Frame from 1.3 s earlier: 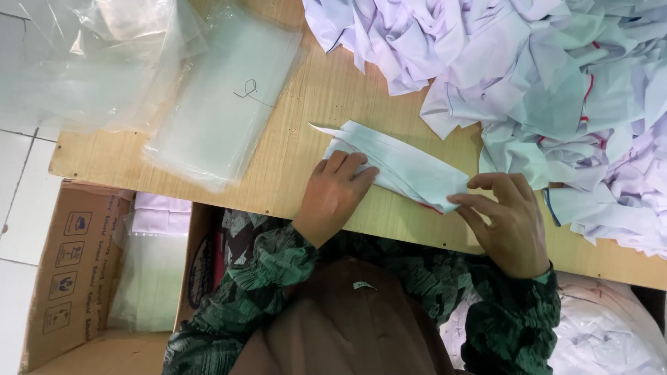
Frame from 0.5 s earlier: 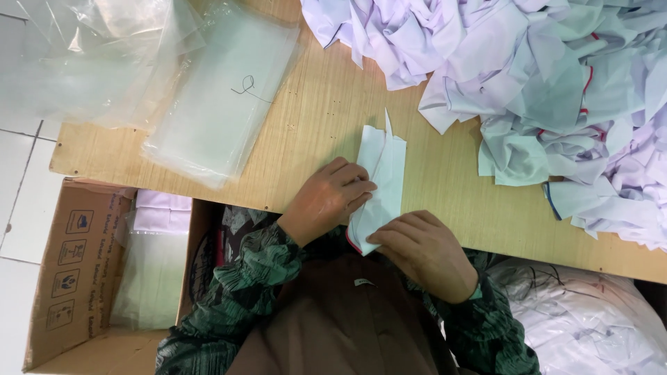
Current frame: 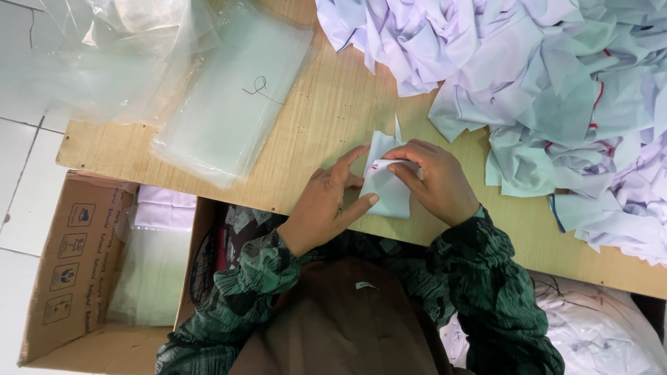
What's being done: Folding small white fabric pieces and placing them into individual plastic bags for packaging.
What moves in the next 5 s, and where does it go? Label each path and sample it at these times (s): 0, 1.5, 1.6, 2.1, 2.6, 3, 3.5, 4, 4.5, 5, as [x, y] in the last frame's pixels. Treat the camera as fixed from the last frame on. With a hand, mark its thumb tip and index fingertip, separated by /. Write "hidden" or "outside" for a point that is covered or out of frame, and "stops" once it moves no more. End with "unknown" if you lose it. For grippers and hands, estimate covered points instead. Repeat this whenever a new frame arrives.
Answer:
white fabric piece with red trim: [388, 179] [384, 177] [385, 177] [394, 164] [382, 182] [379, 172] [379, 171] [372, 182] [369, 186] [363, 184]
left hand: [375, 198]/[365, 145] [368, 191]/[363, 143] [367, 191]/[362, 143] [368, 145]/[378, 145] [369, 211]/[375, 187] [370, 183]/[362, 149] [366, 173]/[364, 148] [367, 177]/[371, 172] [363, 197]/[366, 185] [356, 191]/[348, 175]
right hand: [390, 164]/[385, 159] [386, 153]/[388, 145] [385, 151]/[390, 144] [402, 180]/[397, 173] [382, 210]/[374, 198] [376, 175]/[381, 154] [377, 167]/[384, 149] [382, 181]/[380, 175] [376, 200]/[377, 189] [372, 187]/[375, 175]

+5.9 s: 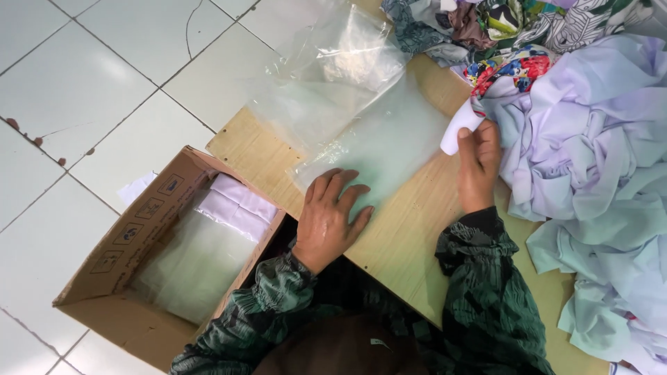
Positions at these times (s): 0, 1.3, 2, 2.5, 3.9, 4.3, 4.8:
white fabric piece with red trim: [461, 127] [469, 140] [516, 293] [534, 320] [526, 322] [506, 303] [498, 298]
clear plastic bag: [375, 146] [387, 150] [462, 235] [473, 234] [474, 234] [455, 267] [453, 282]
left hand: [369, 206]/[366, 191] [342, 191]/[344, 187] [419, 205]/[419, 202] [511, 323]/[521, 284] [497, 291]/[492, 290] [528, 332]/[531, 329] [469, 290]/[485, 266]
right hand: [464, 130]/[463, 124] [475, 140]/[472, 137] [514, 299]/[517, 288] [523, 333]/[540, 323] [533, 341]/[545, 337] [512, 317]/[523, 318] [510, 313]/[516, 319]

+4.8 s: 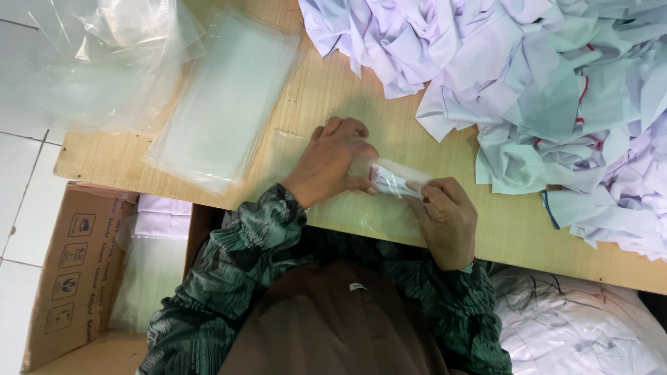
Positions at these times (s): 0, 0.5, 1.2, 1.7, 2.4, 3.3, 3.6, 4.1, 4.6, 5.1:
white fabric piece with red trim: [395, 182] [393, 179] [366, 95] [346, 112] [365, 159] [374, 152] [367, 153] [356, 139] [338, 140] [249, 138]
clear plastic bag: [349, 187] [360, 190] [383, 119] [361, 124] [384, 94] [366, 77] [367, 76] [367, 62] [359, 62] [275, 55]
left hand: [368, 188]/[373, 159] [400, 199]/[404, 163] [393, 79]/[379, 60] [361, 79]/[354, 81] [371, 85]/[362, 76] [359, 122]/[379, 124] [392, 142]/[382, 119] [388, 135]/[372, 105] [366, 144]/[352, 104] [273, 142]/[251, 97]
right hand: [409, 191]/[418, 194] [403, 185]/[416, 190] [390, 122]/[405, 79] [384, 97]/[371, 99] [376, 124]/[370, 119] [387, 146]/[397, 125] [383, 150]/[398, 135] [378, 155]/[389, 142] [385, 145]/[382, 139] [310, 119]/[313, 99]

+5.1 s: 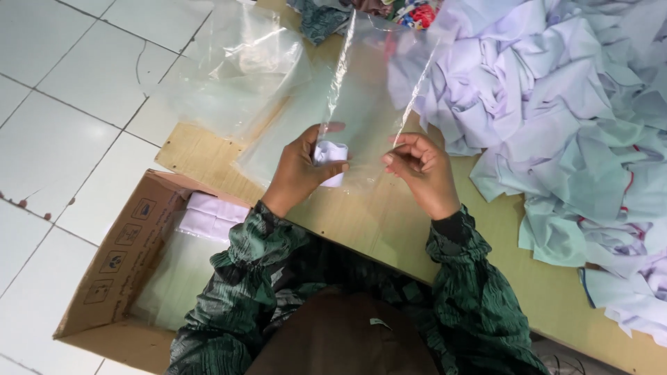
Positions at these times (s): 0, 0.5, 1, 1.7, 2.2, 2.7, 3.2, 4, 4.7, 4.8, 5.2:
white fabric piece with red trim: [331, 164] hidden hidden hidden [302, 151] stops
clear plastic bag: [373, 102] [318, 113] [320, 103] [345, 121] [355, 122] stops
long tapered white fabric piece: hidden hidden hidden hidden hidden hidden hidden [499, 138] [485, 158] [479, 162] [481, 181]
crumpled white fabric piece: [552, 237] [552, 237] [552, 237] [552, 237] [550, 233] [549, 256] [550, 222] hidden hidden hidden hidden
left hand: [352, 171]/[342, 131] [320, 148]/[324, 127] [334, 164]/[330, 131] [340, 165]/[347, 134] [470, 230]/[489, 203] [524, 270]/[561, 221] [480, 235]/[502, 215] [463, 181]/[468, 172] [465, 156]/[456, 141] [462, 164]/[457, 155] [492, 156]/[504, 134]
right hand: [386, 158]/[391, 142] [344, 129]/[346, 97] [319, 125]/[312, 99] [385, 182]/[388, 149] [564, 234]/[568, 213] [550, 252]/[555, 244] [586, 237]/[591, 229] [475, 144]/[493, 124] [509, 141]/[492, 148] [508, 145]/[491, 152] [523, 155]/[507, 129]

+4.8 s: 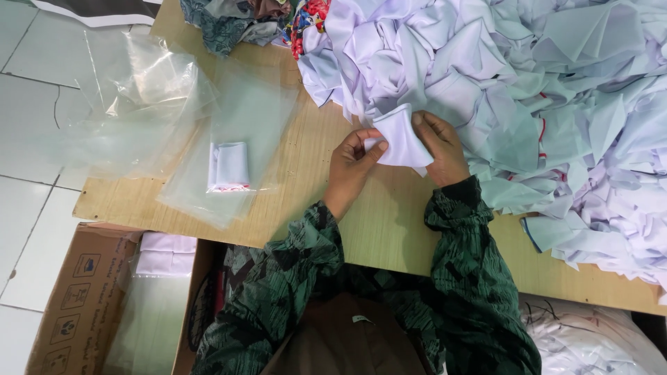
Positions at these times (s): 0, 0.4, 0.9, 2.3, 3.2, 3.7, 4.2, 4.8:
long tapered white fabric piece: [399, 139] [394, 158] [412, 176] [375, 198] [384, 211] [361, 214] [379, 195] [410, 218]
left hand: [383, 144]/[379, 136] [395, 132]/[401, 108] [391, 185]/[405, 144] [299, 219]/[310, 215] [303, 244]/[317, 243] [308, 180]/[307, 165] [304, 166]/[294, 166] [298, 191]/[296, 183]
right hand: [419, 116]/[407, 126] [423, 125]/[409, 102] [471, 149]/[462, 150] [456, 205]/[450, 194] [468, 210]/[486, 207] [402, 196]/[402, 185] [459, 212]/[460, 206] [562, 246]/[558, 242]

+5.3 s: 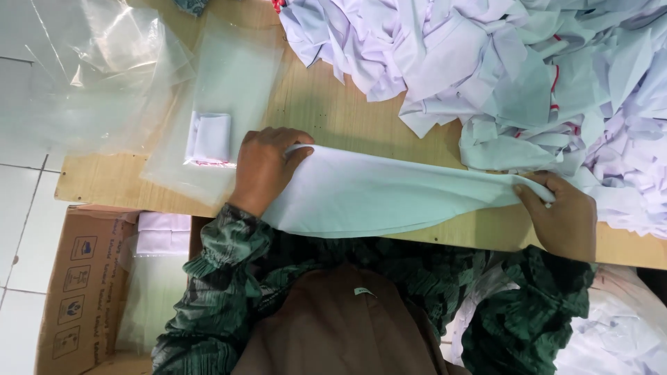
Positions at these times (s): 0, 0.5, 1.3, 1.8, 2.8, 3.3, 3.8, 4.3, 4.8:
long tapered white fabric piece: [391, 193] [386, 188] [380, 181] [381, 176] [393, 175] [395, 176] [396, 177] [393, 174] [342, 164]
left hand: [308, 148]/[308, 145] [301, 221]/[300, 207] [292, 182]/[289, 182] [291, 159]/[289, 158] [369, 229]/[364, 177] [369, 229]/[364, 177] [382, 180]/[390, 173] [391, 182]/[403, 173] [388, 195]/[385, 189]
right hand: [520, 186]/[526, 178] [414, 218]/[417, 203] [411, 208]/[417, 204] [421, 186]/[427, 186] [344, 239]/[357, 185] [403, 234]/[426, 184] [446, 212]/[463, 196] [463, 187]/[464, 184] [372, 186]/[368, 180]

